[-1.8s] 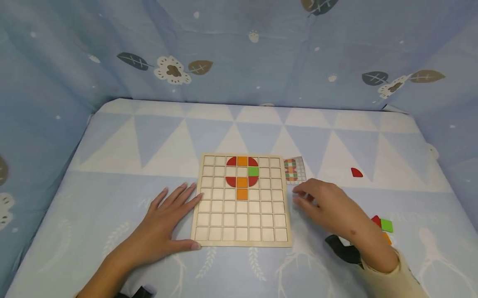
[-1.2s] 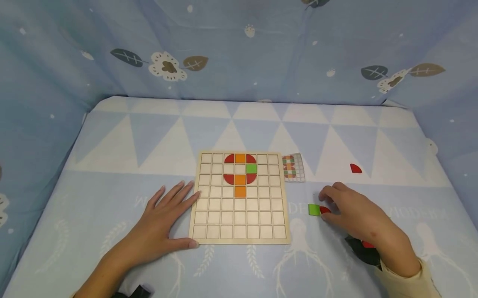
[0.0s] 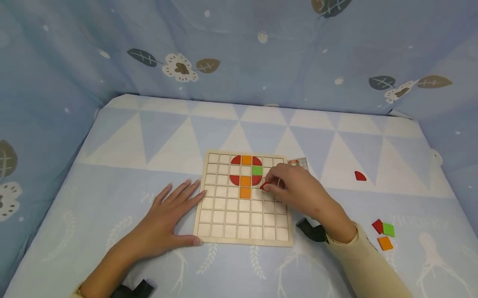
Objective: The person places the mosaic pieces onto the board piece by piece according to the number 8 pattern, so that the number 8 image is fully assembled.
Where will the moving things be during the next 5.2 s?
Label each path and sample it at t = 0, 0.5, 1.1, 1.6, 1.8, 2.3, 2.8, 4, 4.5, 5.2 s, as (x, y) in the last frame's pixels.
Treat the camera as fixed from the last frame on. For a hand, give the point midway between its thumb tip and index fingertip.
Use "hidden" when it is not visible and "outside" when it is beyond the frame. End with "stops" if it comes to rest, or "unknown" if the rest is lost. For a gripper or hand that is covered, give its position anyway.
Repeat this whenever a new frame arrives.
red quarter-circle mosaic piece: (264, 186) (259, 191) stops
right hand: (265, 189) (256, 189) (258, 191) (259, 192) (258, 193) (258, 193) (259, 197) (314, 207) (308, 215) (310, 217)

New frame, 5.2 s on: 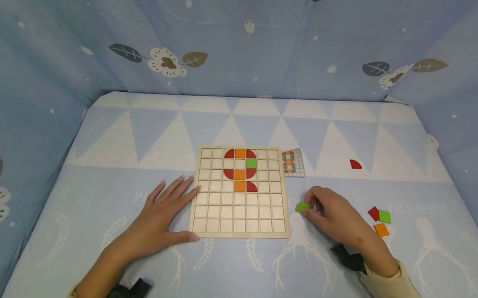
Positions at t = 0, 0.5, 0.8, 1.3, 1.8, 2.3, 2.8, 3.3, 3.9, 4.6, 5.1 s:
green square mosaic piece: (302, 207) (293, 202) (287, 199) (259, 198) (252, 199) stops
red quarter-circle mosaic piece: (356, 165) (356, 165) (356, 165) (356, 165) (356, 165) (356, 165) (356, 165) (356, 165) hidden hidden (366, 171)
right hand: (303, 210) (293, 208) (286, 203) (261, 199) (254, 198) (252, 198) (253, 200) (255, 201) (316, 158) (331, 169) (354, 174)

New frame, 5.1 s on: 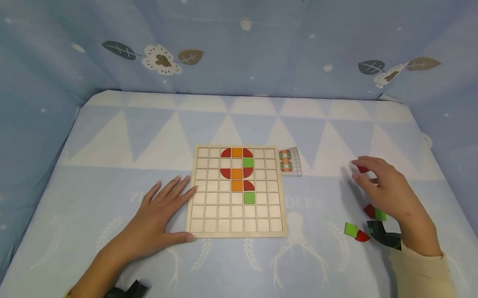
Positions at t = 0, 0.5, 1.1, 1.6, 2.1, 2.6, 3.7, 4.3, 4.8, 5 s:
red quarter-circle mosaic piece: (362, 169) (361, 176) (352, 190) (274, 200) (252, 210) (251, 211) (249, 210) (247, 209) (245, 213) (245, 213)
right hand: (351, 172) (356, 178) (352, 186) (276, 201) (254, 211) (254, 210) (252, 210) stops

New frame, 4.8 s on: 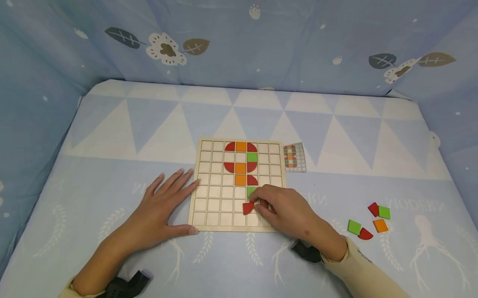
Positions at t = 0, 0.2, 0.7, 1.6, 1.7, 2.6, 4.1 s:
green square mosaic piece: (354, 227) (354, 227) (354, 227) (354, 227) (354, 227) (354, 227) (340, 221)
right hand: (251, 205) (251, 205) (249, 210) (246, 212) (246, 211) (346, 204) (330, 221)

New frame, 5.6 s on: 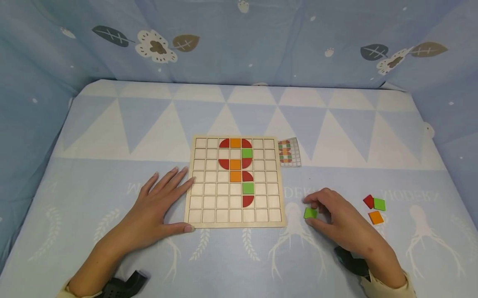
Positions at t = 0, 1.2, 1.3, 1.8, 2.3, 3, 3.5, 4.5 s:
green square mosaic piece: (311, 214) (311, 209) (311, 209) (311, 208) (311, 209) (312, 207) (308, 203) (304, 201)
right hand: (304, 214) (311, 212) (312, 212) (312, 212) (312, 212) (312, 209) (310, 207) (310, 202)

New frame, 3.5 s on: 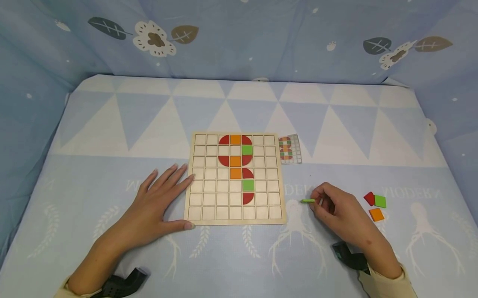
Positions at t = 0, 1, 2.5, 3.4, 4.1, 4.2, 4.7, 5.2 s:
orange square mosaic piece: (376, 214) (376, 214) (293, 193) (236, 200) stops
red quarter-circle mosaic piece: hidden hidden hidden (366, 230) (366, 230) (366, 230) (367, 228) (340, 207)
right hand: (311, 204) (311, 200) (292, 196) (235, 199) (326, 199) (343, 206) (364, 231) (335, 208)

